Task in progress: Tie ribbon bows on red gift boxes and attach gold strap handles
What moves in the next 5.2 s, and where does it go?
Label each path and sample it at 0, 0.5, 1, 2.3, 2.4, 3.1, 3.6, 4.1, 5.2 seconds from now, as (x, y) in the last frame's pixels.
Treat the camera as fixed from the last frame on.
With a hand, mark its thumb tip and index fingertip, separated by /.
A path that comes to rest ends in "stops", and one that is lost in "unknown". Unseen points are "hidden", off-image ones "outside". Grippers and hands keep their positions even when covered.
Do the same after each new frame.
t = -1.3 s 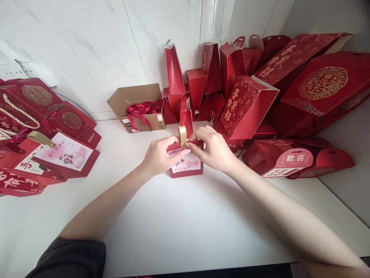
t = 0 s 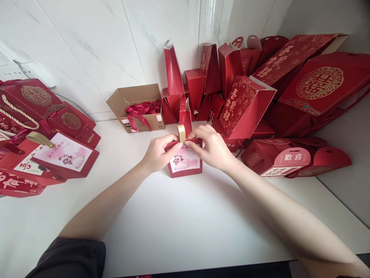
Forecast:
left hand: (181, 145)/(179, 149) (179, 146)/(177, 150) (179, 147)/(179, 149) (179, 148)/(179, 153) (178, 148)/(179, 152) (182, 148)/(181, 149) (181, 150)/(180, 152) (177, 142)/(175, 148) (178, 144)/(170, 151)
right hand: (188, 143)/(190, 144) (188, 144)/(188, 145) (187, 145)/(187, 146) (189, 146)/(187, 147) (189, 146)/(186, 147) (187, 147)/(188, 148) (188, 148)/(187, 150) (188, 147)/(184, 140) (186, 149)/(182, 146)

